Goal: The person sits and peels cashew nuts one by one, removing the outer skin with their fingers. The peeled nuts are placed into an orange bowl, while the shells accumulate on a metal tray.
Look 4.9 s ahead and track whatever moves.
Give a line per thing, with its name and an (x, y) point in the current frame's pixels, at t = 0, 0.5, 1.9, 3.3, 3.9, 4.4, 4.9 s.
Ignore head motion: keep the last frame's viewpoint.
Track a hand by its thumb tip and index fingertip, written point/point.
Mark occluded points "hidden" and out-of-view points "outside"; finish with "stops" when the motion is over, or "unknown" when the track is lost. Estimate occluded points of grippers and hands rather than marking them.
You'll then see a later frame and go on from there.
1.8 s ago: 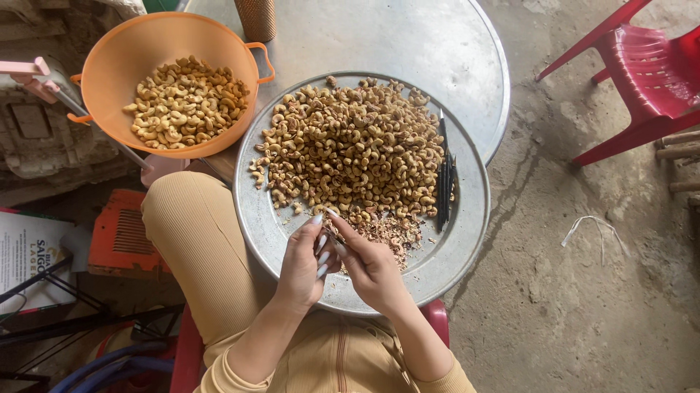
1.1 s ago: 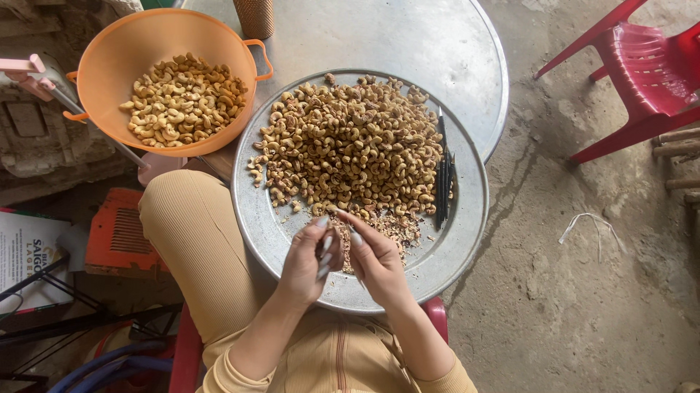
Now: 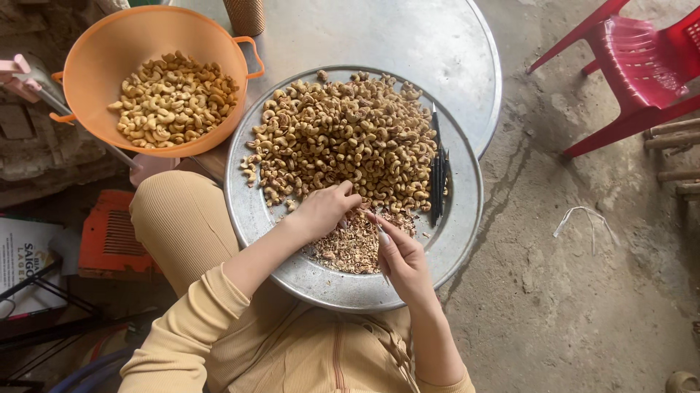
small peeling knife: (378, 227) (377, 227) (342, 245) (337, 242) (338, 236) stops
left hand: (344, 222)/(351, 206) (354, 231)/(346, 225) (334, 231)/(347, 215) (336, 242)/(336, 224) (331, 228)/(337, 215) (326, 230)/(333, 218) (322, 225)/(333, 222)
right hand: (383, 236)/(371, 215) (383, 235)/(371, 214) (351, 253)/(356, 204) (353, 250)/(350, 206) (350, 250)/(353, 212) (351, 244)/(342, 212) (351, 244)/(339, 218)

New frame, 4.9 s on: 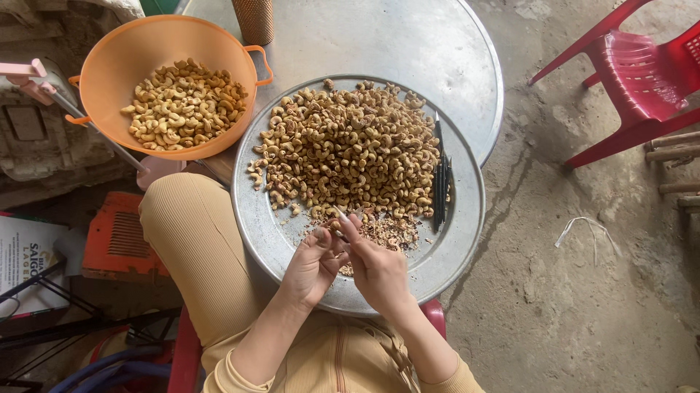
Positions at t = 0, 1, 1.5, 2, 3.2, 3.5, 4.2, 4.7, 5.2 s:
small peeling knife: (342, 238) (372, 239) (349, 240) (350, 244) (339, 249) (338, 248) (341, 243) (344, 243) (337, 244)
cashew nut: (335, 226) (326, 231) (321, 222) (320, 221) (328, 236) (327, 239) (327, 236) (326, 228) (323, 225)
left hand: (325, 229)/(335, 226) (329, 232)/(337, 219) (318, 223)/(333, 218) (316, 223)/(328, 212) (322, 237)/(338, 224) (322, 243)/(337, 225) (333, 240)/(338, 225) (319, 225)/(331, 212) (313, 221)/(332, 217)
right hand: (353, 248)/(341, 221) (376, 244)/(370, 211) (359, 253)/(353, 220) (357, 251)/(351, 217) (348, 255)/(352, 210) (343, 254)/(349, 210) (349, 246)/(356, 208) (352, 251)/(359, 209) (345, 253)/(340, 218)

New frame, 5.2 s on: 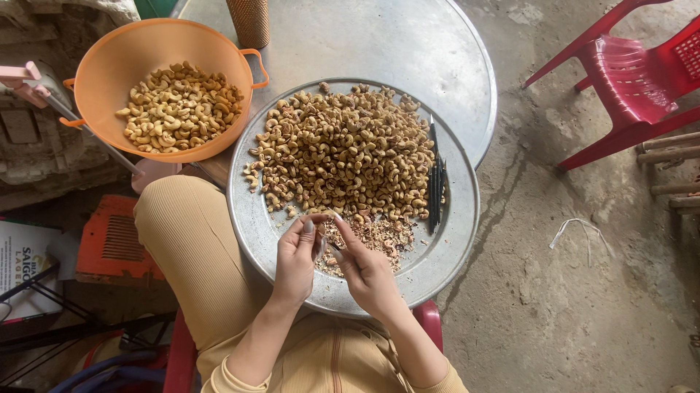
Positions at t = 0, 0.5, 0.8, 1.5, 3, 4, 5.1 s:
cashew nut: (318, 226) (319, 230) (318, 232) (320, 233) (318, 238) (321, 239) (318, 246)
left hand: (309, 222)/(327, 218) (309, 224)/(326, 223) (309, 225)/(326, 229) (309, 227)/(329, 235) (311, 231)/(329, 227) (312, 232)/(330, 238) (309, 233)/(325, 241)
right hand: (341, 254)/(336, 219) (341, 253)/(335, 219) (338, 253)/(330, 221) (336, 253)/(327, 221) (343, 259)/(336, 223) (340, 258)/(332, 225) (338, 262)/(326, 230)

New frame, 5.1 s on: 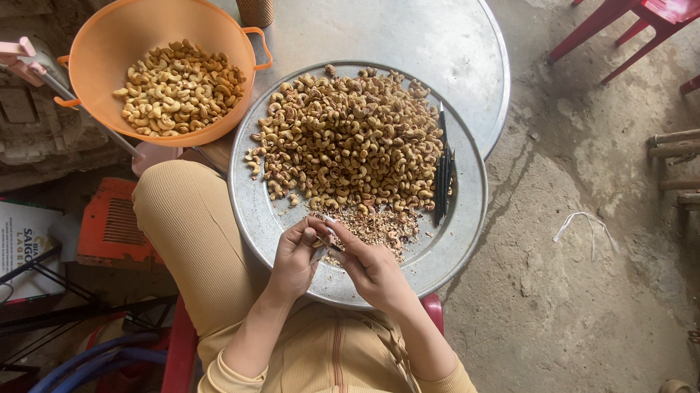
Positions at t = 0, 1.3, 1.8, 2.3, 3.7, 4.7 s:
small peeling knife: (330, 248) (330, 250) (346, 242) (383, 231) (336, 247) (333, 248)
left hand: (312, 224)/(328, 232) (311, 225)/(329, 235) (303, 217)/(322, 220) (334, 202)/(328, 192) (322, 232)/(332, 228) (317, 246)/(338, 232)
right hand: (341, 255)/(330, 222) (343, 258)/(331, 225) (354, 252)/(345, 218) (387, 241)/(379, 216) (347, 252)/(345, 206) (349, 253)/(342, 208)

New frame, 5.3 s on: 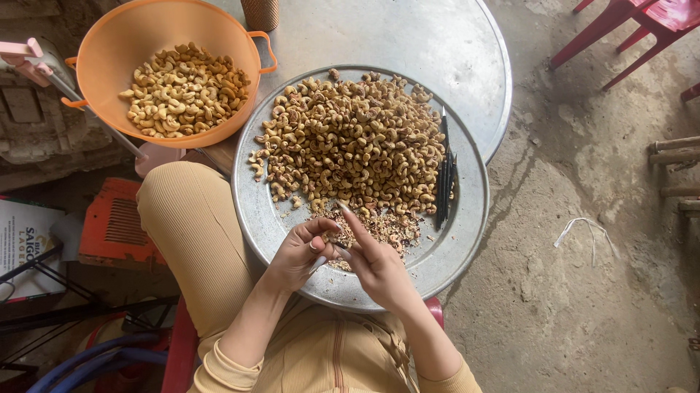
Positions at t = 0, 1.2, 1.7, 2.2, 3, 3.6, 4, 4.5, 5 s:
cashew nut: (327, 237) (326, 234) (331, 236) (324, 243) (325, 241) (324, 245) (314, 226) (318, 235) (319, 238)
left hand: (319, 243)/(339, 227) (317, 237)/(338, 221) (334, 241)/(341, 226) (335, 247)/(336, 228) (339, 256)/(339, 232) (334, 254)/(335, 232) (304, 227)/(323, 217) (306, 237)/(326, 227) (309, 239)/(328, 227)

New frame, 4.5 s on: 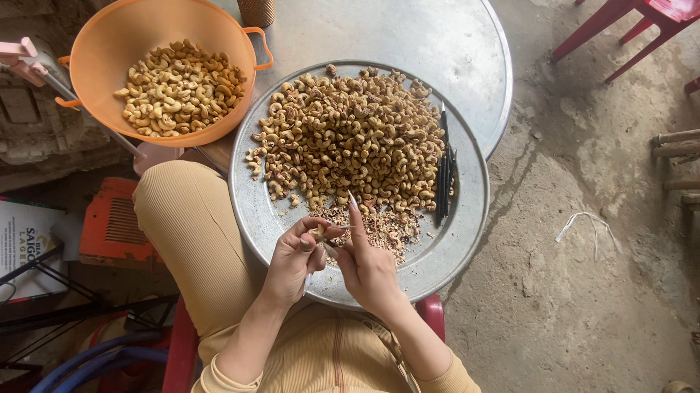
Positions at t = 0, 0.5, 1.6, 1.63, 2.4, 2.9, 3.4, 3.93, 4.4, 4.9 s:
small peeling knife: (330, 247) (331, 248) (402, 225) (399, 225) (365, 233) (355, 234) (342, 245) (337, 238) (333, 247) (332, 248)
cashew nut: hidden hidden hidden hidden (324, 217) (324, 220) (328, 230) stops
left hand: (305, 236)/(325, 225) (308, 238)/(327, 225) (364, 211)/(361, 199) (362, 212)/(361, 200) (323, 208)/(339, 210) (319, 220)/(332, 210) (323, 234)/(333, 224) (318, 236)/(328, 224) (324, 234)/(331, 227) (327, 235)/(331, 227)
right hand: (343, 249)/(354, 206) (342, 252)/(356, 203) (406, 235)/(428, 199) (404, 236)/(426, 199) (370, 241)/(369, 207) (361, 245)/(357, 214) (347, 249)/(350, 199) (349, 246)/(357, 204) (344, 252)/(351, 200) (344, 253)/(352, 200)

